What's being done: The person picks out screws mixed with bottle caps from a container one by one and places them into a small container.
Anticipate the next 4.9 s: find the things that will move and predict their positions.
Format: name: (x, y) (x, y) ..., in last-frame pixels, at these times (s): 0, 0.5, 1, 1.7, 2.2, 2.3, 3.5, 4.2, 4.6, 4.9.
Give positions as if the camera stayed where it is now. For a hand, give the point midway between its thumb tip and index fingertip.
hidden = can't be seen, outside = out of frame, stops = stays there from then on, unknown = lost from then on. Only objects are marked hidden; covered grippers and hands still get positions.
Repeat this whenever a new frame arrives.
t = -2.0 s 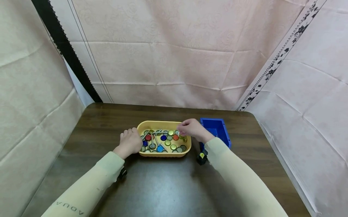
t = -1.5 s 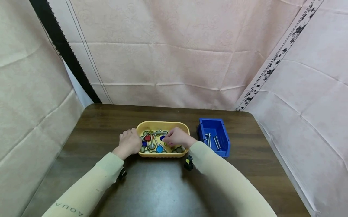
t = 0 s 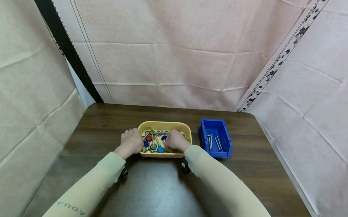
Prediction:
short silver screw: (165, 146) (178, 129) (198, 124) (210, 131) (210, 133) (210, 133) (208, 135) stops
right hand: (166, 145) (177, 131) (197, 126) (209, 133) (209, 134) (209, 135) (200, 125) (166, 129) (160, 133) (161, 136)

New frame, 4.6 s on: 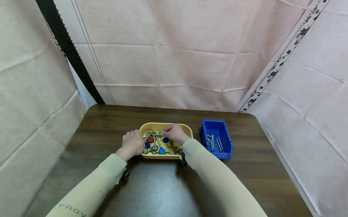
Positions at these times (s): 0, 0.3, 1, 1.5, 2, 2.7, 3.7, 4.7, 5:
long silver screw: (162, 135) (163, 135) (163, 135) (165, 131) (173, 129) (194, 123) (213, 134) (214, 143) (214, 143)
right hand: (161, 134) (162, 137) (165, 138) (165, 133) (172, 130) (193, 124) (213, 137) (202, 125) (187, 125)

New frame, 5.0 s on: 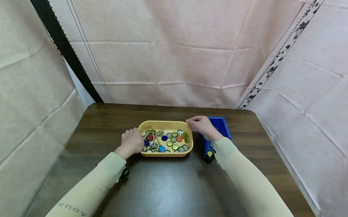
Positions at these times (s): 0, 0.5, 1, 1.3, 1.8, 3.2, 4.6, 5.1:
long silver screw: (157, 140) (157, 140) (157, 140) (158, 140) (158, 140) (178, 125) (214, 131) (214, 140)
right hand: (186, 122) (164, 137) (160, 143) (160, 143) (161, 143) (178, 129) (216, 135) (215, 135)

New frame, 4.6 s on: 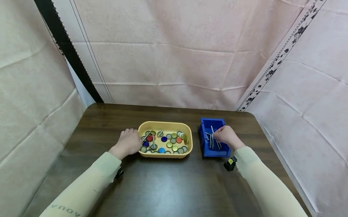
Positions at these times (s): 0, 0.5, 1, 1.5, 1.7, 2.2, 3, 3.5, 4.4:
long silver screw: (213, 133) (213, 141) (213, 141) hidden hidden hidden hidden hidden hidden
short silver screw: (161, 133) (161, 133) (161, 133) (161, 133) (161, 133) (160, 133) (160, 134) (159, 133) (189, 126)
right hand: (215, 136) (214, 137) (201, 127) (171, 132) (165, 134) (159, 131) (159, 135) (159, 135) (186, 129)

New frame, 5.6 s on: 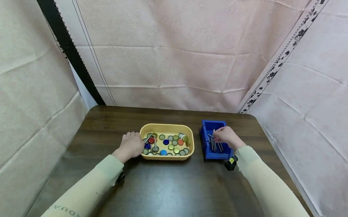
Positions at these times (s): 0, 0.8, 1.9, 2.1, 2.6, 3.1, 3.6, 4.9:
long silver screw: (156, 143) (156, 143) (156, 143) (156, 143) (156, 144) (157, 143) (160, 139) (200, 129)
right hand: (213, 136) (205, 130) (156, 144) (155, 145) (156, 146) (156, 146) (162, 142) (198, 133)

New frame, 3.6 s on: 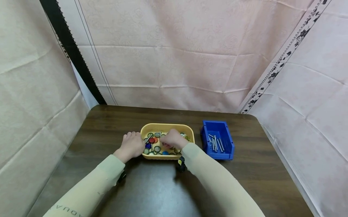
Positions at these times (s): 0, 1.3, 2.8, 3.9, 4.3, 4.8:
long silver screw: (161, 139) (201, 129) (211, 140) stops
right hand: (163, 142) (199, 133) (210, 135) (154, 146) stops

